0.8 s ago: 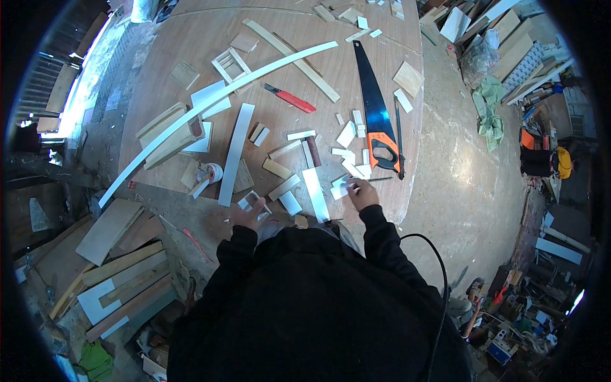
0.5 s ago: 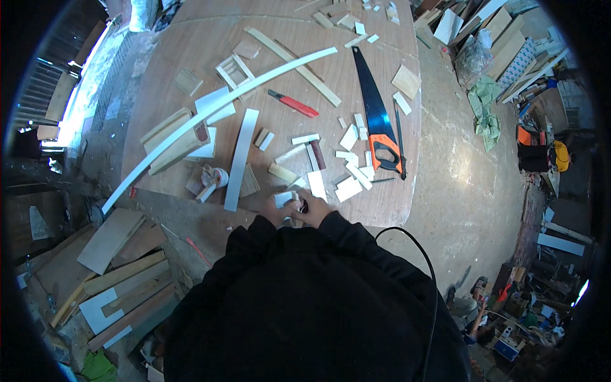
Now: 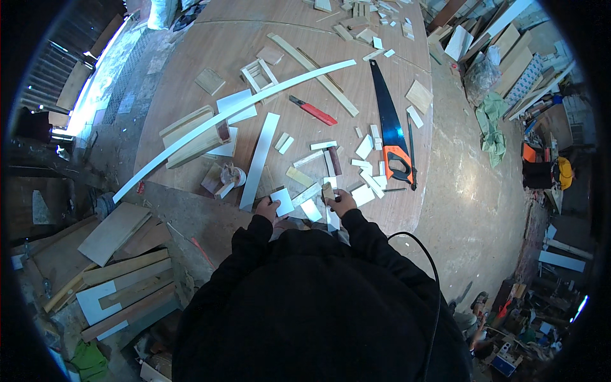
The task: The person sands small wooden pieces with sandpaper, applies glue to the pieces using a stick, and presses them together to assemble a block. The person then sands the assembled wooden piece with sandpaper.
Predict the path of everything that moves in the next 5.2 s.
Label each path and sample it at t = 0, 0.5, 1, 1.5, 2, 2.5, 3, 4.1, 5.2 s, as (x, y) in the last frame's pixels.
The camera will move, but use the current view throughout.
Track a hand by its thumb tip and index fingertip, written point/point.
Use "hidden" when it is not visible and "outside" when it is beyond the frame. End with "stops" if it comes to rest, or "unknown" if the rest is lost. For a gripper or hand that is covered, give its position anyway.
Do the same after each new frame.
small white-faced wooden block assembly: (282, 202) (269, 217) (254, 227) (264, 207) (276, 188) (270, 187) stops
square plywood piece: hidden (283, 202) (283, 202) (297, 170) (316, 173) (313, 191) (296, 179) (303, 210) (348, 226)
dark red sandpaper block: (332, 161) (332, 161) (332, 161) (332, 161) (332, 161) (332, 161) (332, 161) (330, 159) (394, 221)
left hand: (278, 201)/(279, 198) (265, 213)/(265, 210) (248, 224)/(249, 220) (256, 205)/(259, 202) (267, 190)/(268, 188) (311, 197)/(321, 181) (283, 165)/(309, 162) (305, 218)/(298, 205) (382, 222)/(383, 211)
right hand: (324, 200)/(331, 194) (288, 201)/(284, 186) (274, 194)/(263, 171) (304, 187)/(295, 157) (318, 193)/(336, 164) (321, 208)/(337, 185) (351, 179)/(358, 155) (333, 172)/(337, 153) (407, 233)/(408, 215)

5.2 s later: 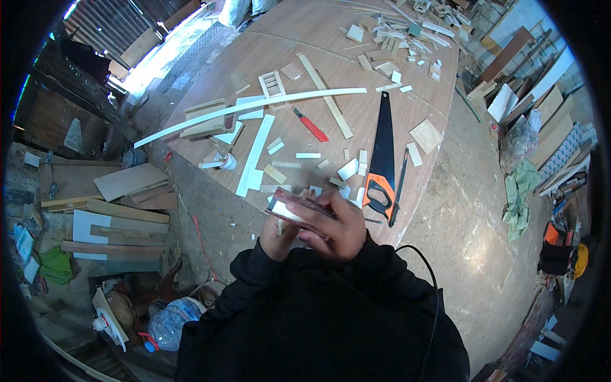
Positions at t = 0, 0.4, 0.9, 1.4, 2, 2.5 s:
square plywood piece: (289, 224) (283, 218) (280, 217) (285, 216) (282, 215) (277, 215)
dark red sandpaper block: (297, 211) (297, 197) (287, 201) (301, 187) (295, 189) (286, 189)
left hand: (298, 216)/(306, 210) (293, 219)/(301, 211) (279, 212)/(299, 201) (250, 202)/(297, 193) (251, 204)/(294, 187) (244, 206)/(286, 193)
right hand: (308, 230)/(300, 203) (301, 212)/(294, 188) (299, 213)/(290, 195) (302, 211)/(315, 174) (296, 209)/(308, 173) (290, 210)/(294, 174)

